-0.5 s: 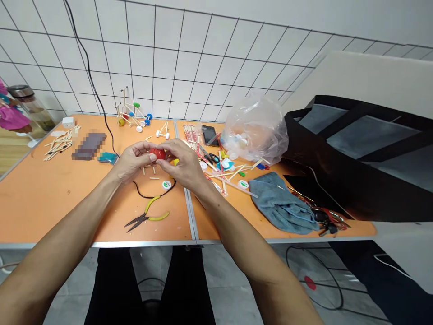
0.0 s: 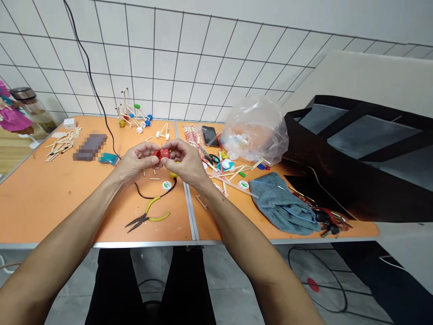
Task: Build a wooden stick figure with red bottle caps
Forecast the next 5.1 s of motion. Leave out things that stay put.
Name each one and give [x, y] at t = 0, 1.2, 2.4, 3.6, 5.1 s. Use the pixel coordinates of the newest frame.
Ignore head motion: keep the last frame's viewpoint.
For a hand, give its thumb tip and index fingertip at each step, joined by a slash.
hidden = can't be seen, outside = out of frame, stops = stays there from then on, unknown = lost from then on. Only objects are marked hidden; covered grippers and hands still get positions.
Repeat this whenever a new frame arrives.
red bottle cap: [158, 155] [160, 156] [153, 148] hidden [154, 153]
red bottle cap: hidden hidden [150, 158] [158, 170] [160, 178]
red bottle cap: [164, 153] [164, 157] [160, 152] [173, 148] [159, 154]
left hand: [162, 158]/[158, 150] [165, 153]/[155, 161] [160, 142]/[153, 146] [158, 173]/[157, 173] [159, 154]/[158, 144]
right hand: [159, 161]/[160, 150] [159, 160]/[155, 153] [154, 157]/[157, 161] [159, 151]/[161, 146] [151, 158]/[151, 150]

